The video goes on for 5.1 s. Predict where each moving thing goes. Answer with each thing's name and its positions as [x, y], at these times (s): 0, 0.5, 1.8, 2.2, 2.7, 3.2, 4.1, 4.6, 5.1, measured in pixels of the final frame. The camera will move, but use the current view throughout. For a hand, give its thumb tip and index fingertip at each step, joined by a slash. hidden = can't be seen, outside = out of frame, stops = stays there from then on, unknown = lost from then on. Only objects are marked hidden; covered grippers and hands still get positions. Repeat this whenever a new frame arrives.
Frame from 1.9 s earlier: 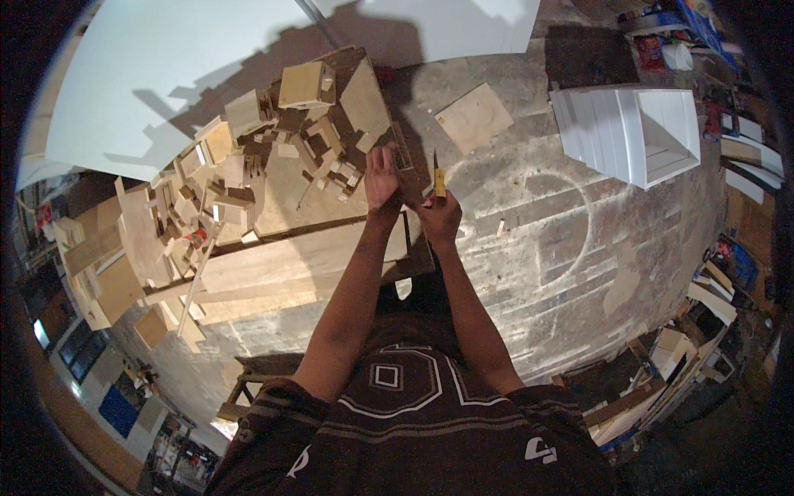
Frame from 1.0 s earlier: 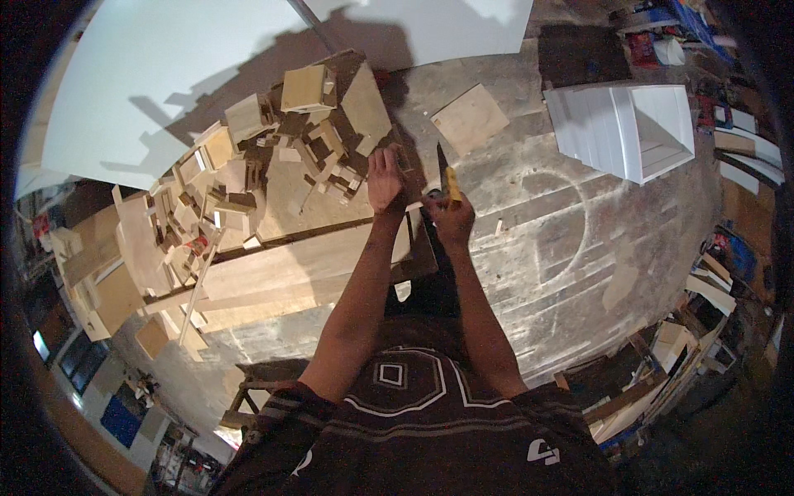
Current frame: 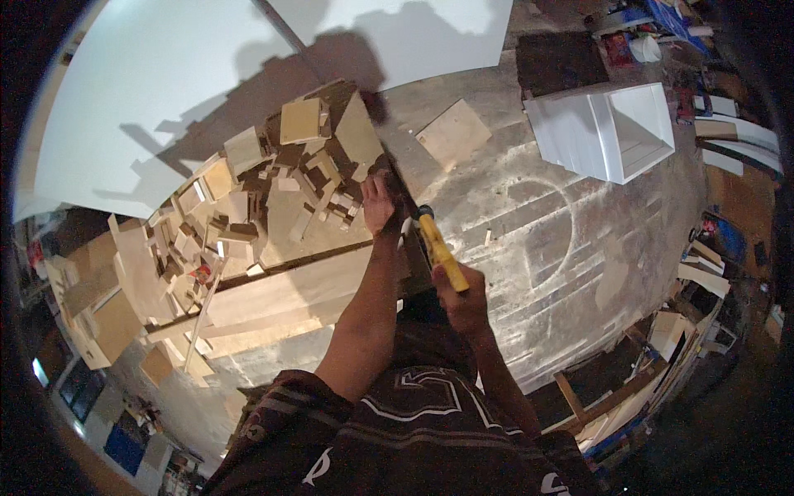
hand saw with yellow handle: [426, 228] [427, 230] [425, 228] [427, 224] [425, 215] [445, 252] [449, 246] [438, 245] [428, 230]
right hand: [438, 265]/[441, 287] [435, 274]/[439, 299] [429, 269]/[439, 293] [433, 271]/[441, 294] [436, 263]/[445, 288] [451, 299]/[460, 321] [456, 291]/[462, 315] [446, 293]/[452, 315] [431, 273]/[442, 297]

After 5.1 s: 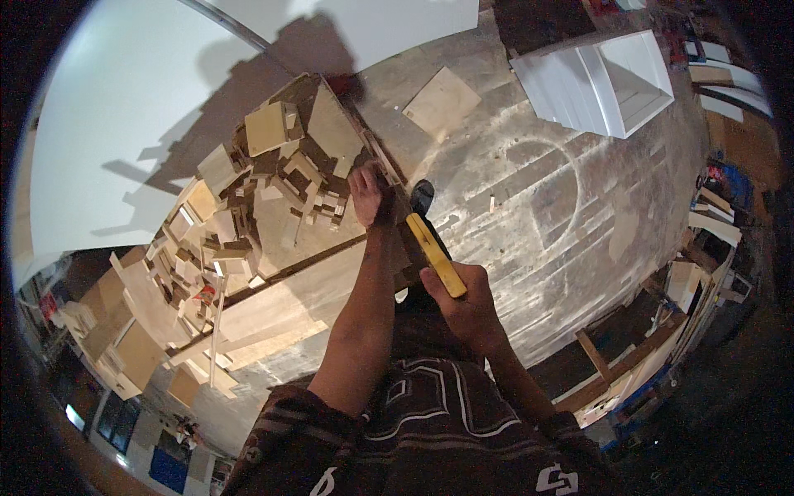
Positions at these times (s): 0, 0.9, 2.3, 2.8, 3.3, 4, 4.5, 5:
hand saw with yellow handle: [413, 222] [417, 238] [413, 219] [423, 232] [423, 225] [422, 228] [414, 244] [412, 240]
left hand: [382, 179]/[372, 164] [379, 175]/[366, 165] [384, 180]/[374, 170] [384, 181]/[372, 168] [378, 173]/[369, 164] [374, 168]/[367, 158] stops
right hand: [422, 268]/[438, 290] [434, 292]/[443, 302] [428, 270]/[439, 294] [435, 278]/[446, 296] [436, 271]/[442, 284] [438, 252]/[456, 271] [435, 272]/[449, 292] [430, 278]/[438, 290]

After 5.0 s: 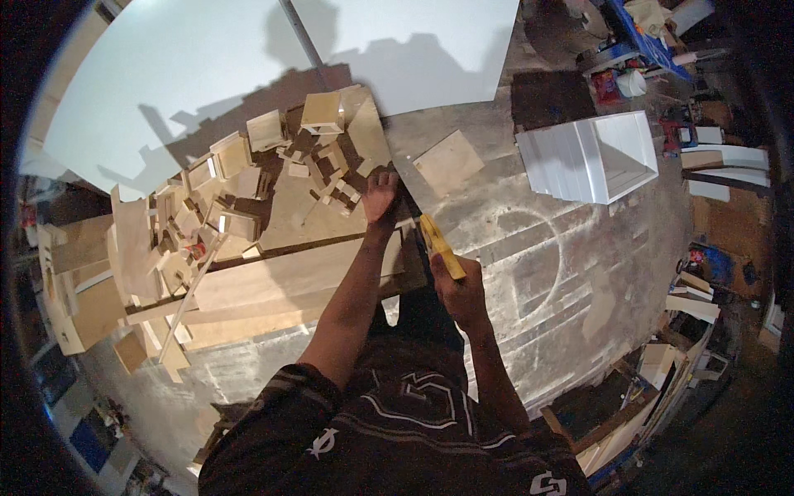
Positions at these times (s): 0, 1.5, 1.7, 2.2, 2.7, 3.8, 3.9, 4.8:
hand saw with yellow handle: [423, 221] [441, 241] [437, 237] [440, 242] [436, 233] [424, 212] [429, 224] [422, 195]
right hand: [433, 255]/[436, 276] [449, 284]/[455, 314] [444, 284]/[451, 313] [442, 281]/[449, 306] [440, 282]/[445, 305] [427, 255]/[429, 274] [433, 265]/[435, 284] [426, 232]/[429, 253]

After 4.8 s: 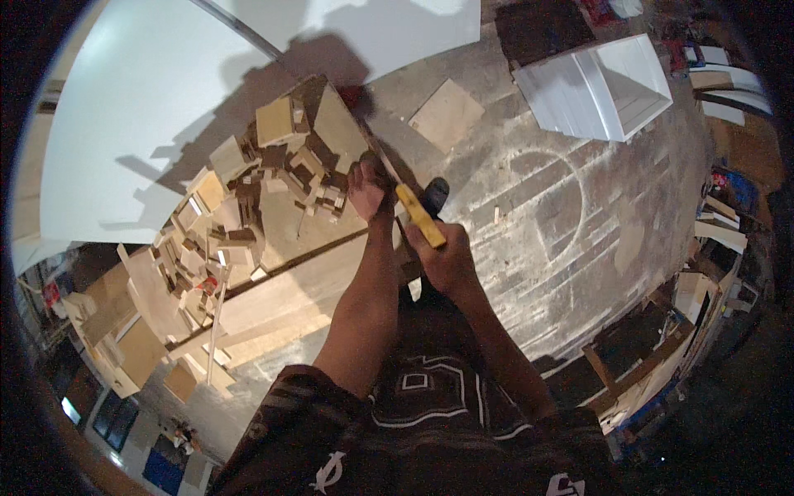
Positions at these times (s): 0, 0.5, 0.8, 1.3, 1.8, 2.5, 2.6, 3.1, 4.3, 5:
hand saw with yellow handle: [402, 191] [412, 214] [407, 211] [401, 196] [412, 214] [404, 195] [406, 210] [403, 196] [414, 215] [432, 202]
right hand: [413, 234]/[422, 252] [428, 246]/[441, 273] [416, 243]/[429, 269] [409, 239]/[421, 262] [418, 250]/[426, 268] [415, 238]/[426, 260] [418, 251]/[428, 272] [416, 243]/[424, 262] [425, 246]/[438, 270] [453, 212]/[461, 232]

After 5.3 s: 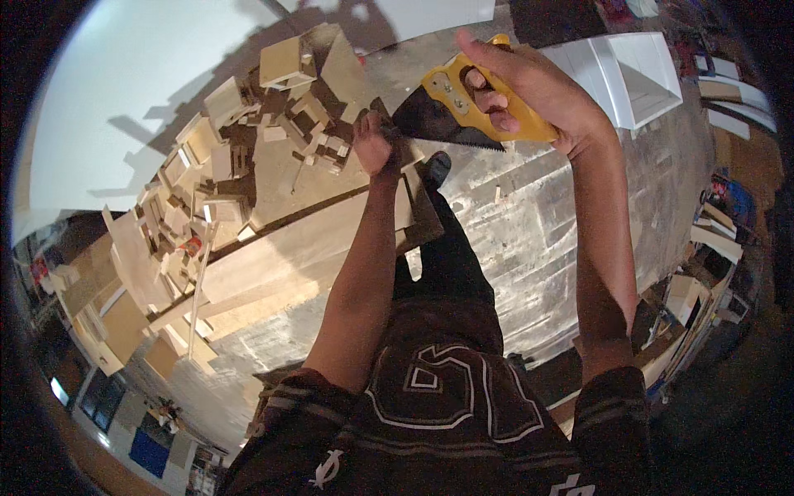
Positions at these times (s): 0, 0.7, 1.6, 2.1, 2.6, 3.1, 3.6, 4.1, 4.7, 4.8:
hand saw with yellow handle: [447, 107] [452, 188] [453, 199] [461, 211] [433, 173] [442, 183] [435, 160] [438, 178] [440, 177] [445, 194]
right hand: [456, 38]/[482, 87] [473, 233]/[479, 262] [465, 251]/[478, 278] [468, 261]/[479, 285] [444, 220]/[453, 246] [453, 222]/[461, 247] [444, 201]/[458, 231] [449, 221]/[459, 246] [447, 224]/[458, 250] [455, 237]/[465, 264]

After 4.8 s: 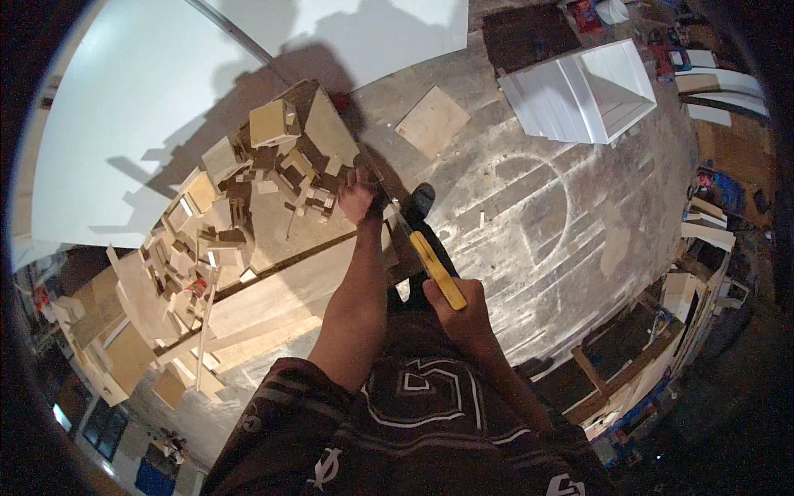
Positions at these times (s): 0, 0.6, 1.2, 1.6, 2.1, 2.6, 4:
hand saw with yellow handle: [416, 239] [408, 216] [404, 224] [406, 225] [411, 226] [404, 221] [421, 244]
right hand: [426, 276]/[438, 298] [419, 250]/[433, 270] [412, 263]/[423, 282] [410, 266]/[418, 283] [416, 268]/[424, 288] [413, 262]/[424, 283] [437, 288]/[448, 307]

